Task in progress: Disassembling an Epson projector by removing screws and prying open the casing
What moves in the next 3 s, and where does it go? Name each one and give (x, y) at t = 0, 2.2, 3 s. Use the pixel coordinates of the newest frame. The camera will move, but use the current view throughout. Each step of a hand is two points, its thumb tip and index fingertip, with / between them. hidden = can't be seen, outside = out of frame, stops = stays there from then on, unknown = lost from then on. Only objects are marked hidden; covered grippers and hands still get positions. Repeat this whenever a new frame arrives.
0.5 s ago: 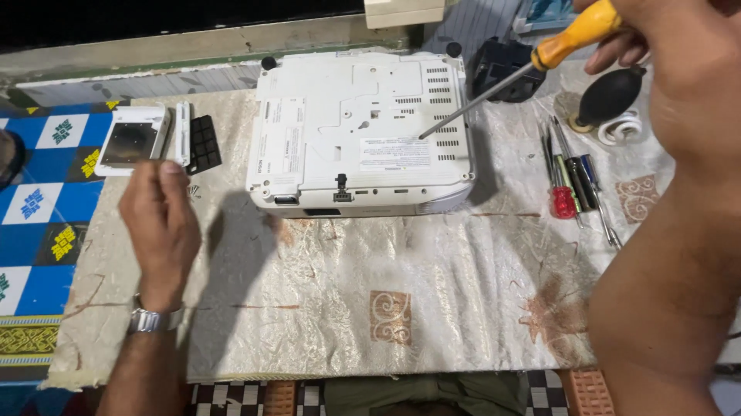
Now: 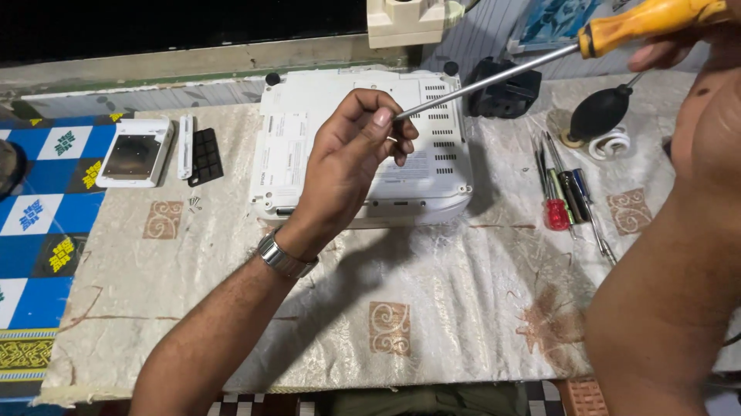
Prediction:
yellow-handled screwdriver: (577, 47) (594, 86) (533, 107)
small metal screw: (395, 118) (461, 152) hidden
left hand: (386, 116)/(395, 115) (452, 159)/(459, 153) (436, 189)/(475, 174)
right hand: outside/(683, 14) (672, 16)/(654, 29) (536, 68)/(572, 41)

